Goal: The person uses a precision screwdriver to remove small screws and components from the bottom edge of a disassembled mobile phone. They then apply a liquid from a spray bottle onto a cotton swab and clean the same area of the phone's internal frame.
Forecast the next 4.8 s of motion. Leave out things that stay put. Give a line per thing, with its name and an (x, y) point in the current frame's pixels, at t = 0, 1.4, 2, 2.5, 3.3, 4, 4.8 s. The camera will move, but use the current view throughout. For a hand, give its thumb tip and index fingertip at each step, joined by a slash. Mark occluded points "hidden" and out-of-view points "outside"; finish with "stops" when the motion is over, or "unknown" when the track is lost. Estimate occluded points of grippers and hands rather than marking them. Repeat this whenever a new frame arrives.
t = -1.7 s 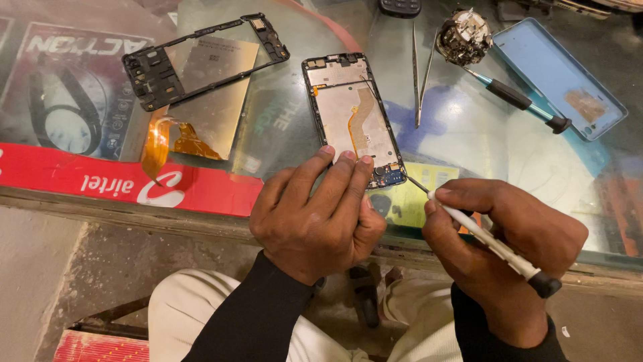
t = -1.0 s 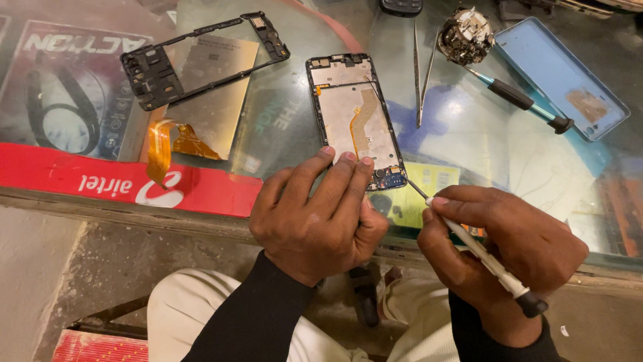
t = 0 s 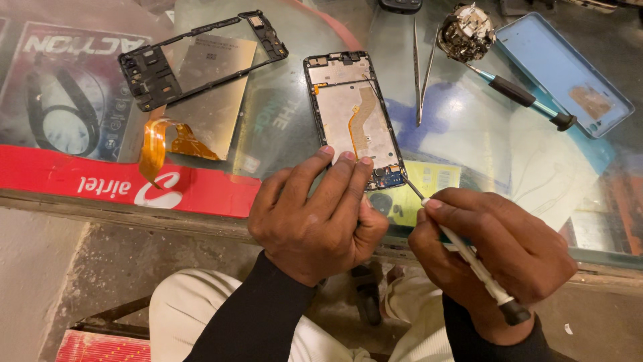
white precision screwdriver: (466, 251) (478, 255) (473, 251) (493, 225) (455, 211) (518, 202) (476, 206)
thin black antenna cable: (386, 120) (386, 120) (386, 120) (386, 120) (389, 130) (438, 93) (424, 103)
left hand: (360, 196)/(362, 158) (357, 197)/(359, 161) (358, 196)/(359, 161) (357, 198)/(359, 162) (355, 199)/(359, 163) (353, 201)/(359, 165) (353, 202)/(357, 181)
right hand: (424, 204)/(438, 200) (428, 210)/(446, 206) (427, 211)/(448, 206) (439, 185)/(451, 168) (411, 177)/(419, 168) (483, 140)/(487, 141) (421, 189)/(420, 160)

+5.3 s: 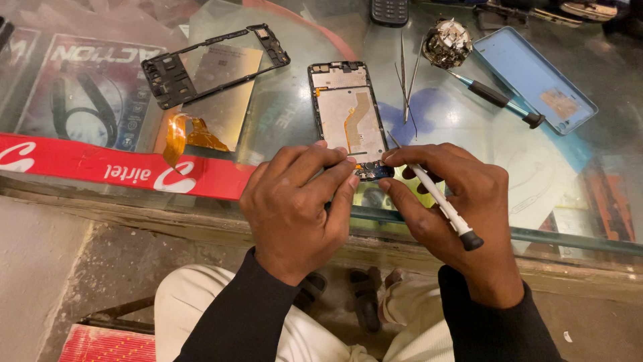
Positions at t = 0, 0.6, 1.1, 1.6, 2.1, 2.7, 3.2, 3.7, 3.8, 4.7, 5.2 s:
white precision screwdriver: (434, 191) (419, 195) (408, 199) (448, 191) (443, 193) (443, 197) (443, 190) (427, 199) (427, 199) (454, 202) (434, 226)
left hand: (349, 178)/(351, 162) (335, 188)/(344, 161) (334, 188)/(345, 164) (337, 188)/(344, 165) (349, 176)/(349, 165) (352, 180)/(355, 164) (353, 165)/(348, 162) (351, 173)/(350, 163) (347, 177)/(348, 165) (343, 193)/(351, 180) (342, 191)/(347, 181)
right hand: (387, 181)/(391, 157) (387, 176)/(386, 157) (410, 202)/(380, 154) (417, 162)/(407, 154) (395, 184)/(400, 162) (399, 183)/(399, 165) (416, 166)/(410, 150) (390, 173)/(398, 160) (390, 174)/(398, 161) (402, 188)/(397, 175) (389, 196)/(386, 188)

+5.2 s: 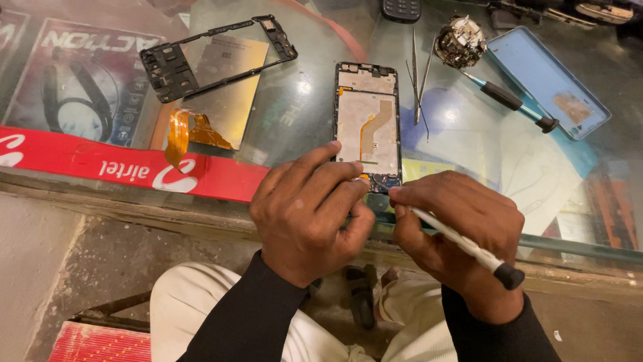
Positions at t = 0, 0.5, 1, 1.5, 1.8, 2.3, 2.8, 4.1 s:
white precision screwdriver: (450, 234) (457, 248) (463, 228) (447, 240) (433, 249) (446, 234) (473, 213) (447, 217)
left hand: (354, 194)/(360, 185) (354, 194)/(359, 184) (358, 195)/(358, 182) (361, 198)/(367, 172) (355, 192)/(364, 169) (359, 191)/(366, 173) (372, 198)/(376, 169) (341, 195)/(355, 166)
right hand: (402, 202)/(401, 193) (417, 191)/(417, 180) (418, 199)/(420, 192) (396, 206)/(409, 200) (389, 204)/(400, 198) (405, 190)/(424, 186) (428, 181)/(418, 169) (408, 182)/(407, 172)

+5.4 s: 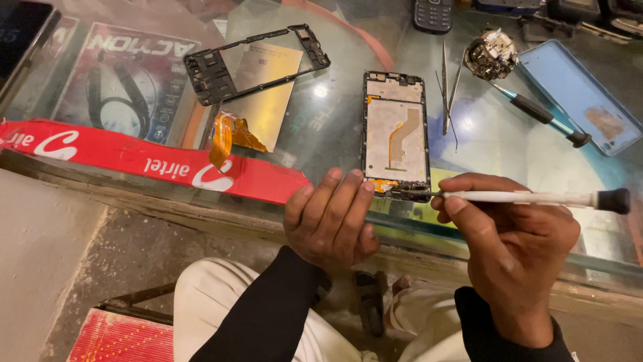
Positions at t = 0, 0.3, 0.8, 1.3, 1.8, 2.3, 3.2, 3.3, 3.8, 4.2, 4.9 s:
white precision screwdriver: (512, 197) (472, 216) (459, 236) (428, 259) (420, 265) (413, 261) (443, 242) (443, 241) (445, 239) (437, 238) (433, 235)
opened smartphone chassis: (396, 136) (396, 132) (395, 131) (394, 132) (391, 130) (386, 126) (389, 126) stops
small blue circuit board: (411, 188) (411, 188) (411, 188) (411, 188) (411, 188) (411, 188) (413, 175) (414, 174) (426, 170) (419, 169) (414, 171)
left hand: (367, 220)/(366, 180) (364, 223)/(363, 193) (360, 222)/(368, 188) (361, 225)/(368, 187) (371, 228)/(368, 186) (372, 224)/(369, 185) (381, 193)/(377, 186) (379, 194)/(376, 191) (398, 188)/(393, 181) (379, 177)/(383, 163) (386, 176)/(380, 177)
right hand: (454, 195)/(453, 182) (415, 199)/(418, 187) (406, 204)/(411, 196) (385, 228)/(392, 208) (382, 225)/(391, 205) (388, 217)/(390, 199) (430, 198)/(433, 192) (427, 201)/(430, 196) (430, 195)/(433, 189) (423, 199)/(429, 194) (421, 203)/(427, 192)

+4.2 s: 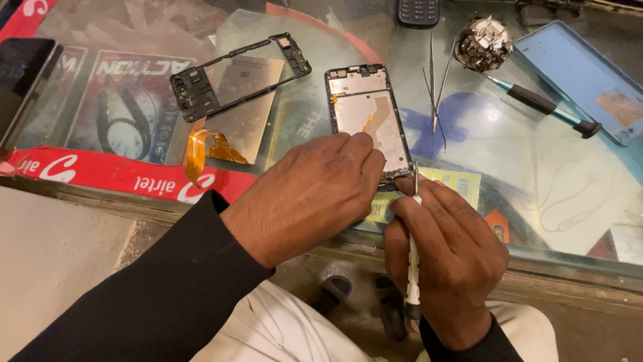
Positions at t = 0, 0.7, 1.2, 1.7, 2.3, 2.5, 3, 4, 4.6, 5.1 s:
white precision screwdriver: (414, 247) (412, 244) (410, 244) (406, 245) (453, 245) (459, 200) (455, 183) (527, 194) (471, 189) (513, 197)
small blue circuit board: (397, 174) (389, 177) (393, 174) (390, 173) (393, 160) (386, 159) (388, 162) (395, 157) stops
left hand: (354, 184)/(357, 170) (358, 184)/(353, 185) (372, 205)/(368, 183) (372, 179)/(364, 168) (361, 153)/(362, 146) (355, 169)/(364, 141) (368, 189)/(360, 139) (370, 168)/(374, 157) (381, 170)/(379, 163) (370, 177)/(378, 161)
right hand: (401, 206)/(403, 201) (400, 210)/(402, 198) (395, 215)/(401, 199) (407, 212)/(402, 200) (425, 201)/(431, 197) (419, 180)/(435, 168) (410, 164)/(431, 164) (492, 154)/(462, 139) (418, 171)/(433, 166) (479, 159)/(454, 125)

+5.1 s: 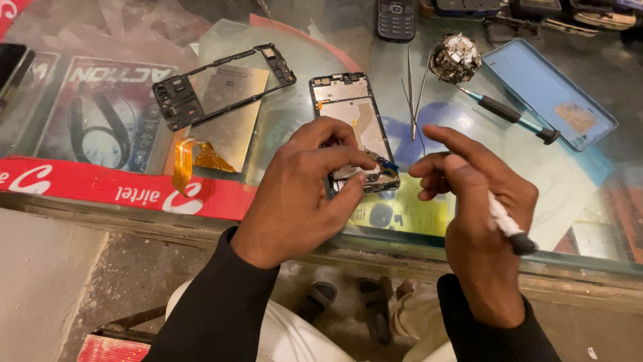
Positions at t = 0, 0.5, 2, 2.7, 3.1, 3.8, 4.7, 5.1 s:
white precision screwdriver: (487, 199) (455, 233) (418, 261) (404, 253) (427, 253) (466, 233) (427, 256) (417, 259)
small blue circuit board: (382, 162) (373, 163) (372, 165) (375, 161) (377, 169) (387, 170) (377, 175) (375, 175)
left hand: (357, 183)/(364, 168) (365, 205)/(354, 174) (357, 198)/(352, 180) (355, 191)/(361, 176) (352, 197)/(360, 180) (366, 209)/(372, 179) (364, 202)/(361, 189) (364, 200)/(361, 191)
right hand: (456, 165)/(433, 134) (404, 203)/(414, 195) (390, 216)/(402, 203) (383, 207)/(388, 204) (396, 216)/(408, 196) (426, 208)/(438, 196) (396, 225)/(404, 217) (384, 218)/(396, 217)

